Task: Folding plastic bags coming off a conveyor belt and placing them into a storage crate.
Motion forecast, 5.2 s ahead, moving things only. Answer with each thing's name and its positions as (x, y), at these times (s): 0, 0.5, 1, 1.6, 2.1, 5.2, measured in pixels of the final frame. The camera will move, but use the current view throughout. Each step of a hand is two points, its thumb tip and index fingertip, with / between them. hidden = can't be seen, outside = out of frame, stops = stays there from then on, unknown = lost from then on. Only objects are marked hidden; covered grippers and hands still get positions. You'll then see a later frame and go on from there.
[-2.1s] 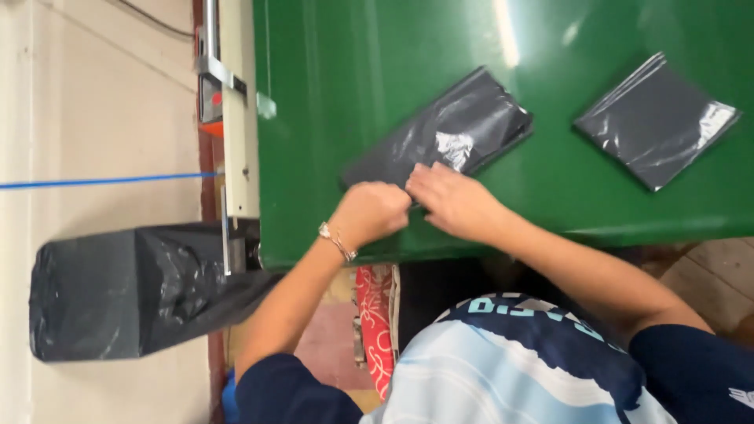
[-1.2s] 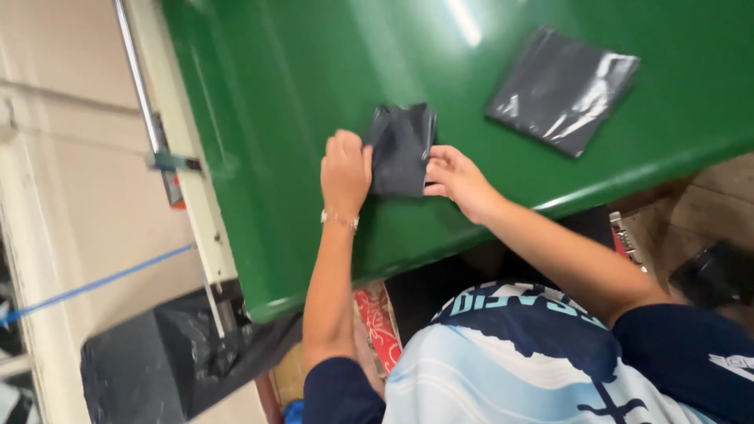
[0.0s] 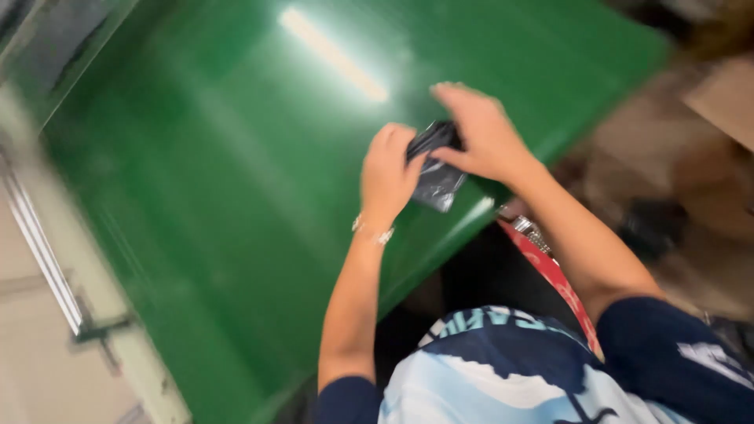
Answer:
black plastic bag: (436, 165) outside outside outside outside outside
left hand: (422, 149)/(413, 141) (521, 263)/(519, 254) (752, 317)/(742, 307) outside outside unknown
right hand: (437, 151)/(436, 95) outside outside outside outside outside

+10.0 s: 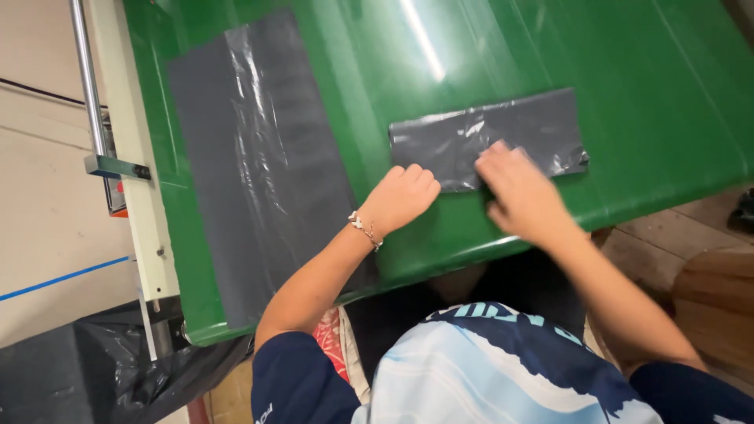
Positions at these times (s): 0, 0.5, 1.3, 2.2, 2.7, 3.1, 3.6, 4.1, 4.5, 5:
black plastic bag: (489, 141) (510, 147) (508, 170) (411, 209) stops
black plastic bag: (265, 171) (265, 171) (265, 171) (265, 171) (265, 171) (265, 171) (263, 175) (262, 160) (295, 157) (266, 157)
left hand: (426, 194)/(422, 199) (468, 108)/(478, 154) (460, 158)/(449, 165) (136, 251)/(121, 250) (139, 192)/(112, 186) (140, 194)/(115, 198) (282, 329)/(271, 287) (90, 183)/(173, 173) (191, 111)/(190, 116) (277, 265)/(265, 231)
right hand: (501, 200)/(483, 163) (527, 193)/(518, 192) (530, 192)/(526, 177) (374, 310)/(326, 273) (365, 302)/(332, 260) (373, 285)/(332, 260) (362, 285)/(344, 268) (298, 100)/(293, 90) (276, 32)/(277, 12) (347, 266)/(317, 230)

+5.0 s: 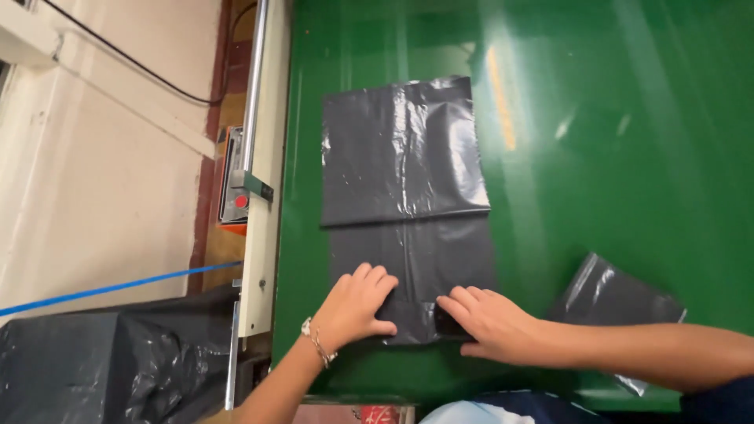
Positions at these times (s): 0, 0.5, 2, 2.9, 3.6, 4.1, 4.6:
black plastic bag: (408, 212) (398, 195) (402, 186) (433, 215) (616, 306) (635, 333) (583, 342)
left hand: (393, 332)/(390, 290) (365, 251)/(370, 239) (338, 215)/(316, 191) (407, 210)/(387, 205) (585, 291)/(565, 283) (622, 324)/(609, 317) (471, 343)/(457, 322)
right hand: (464, 353)/(443, 304) (443, 278)/(427, 233) (445, 220)/(432, 196) (452, 232)/(446, 229) (654, 316)/(684, 276) (629, 326)/(621, 263) (598, 338)/(593, 320)

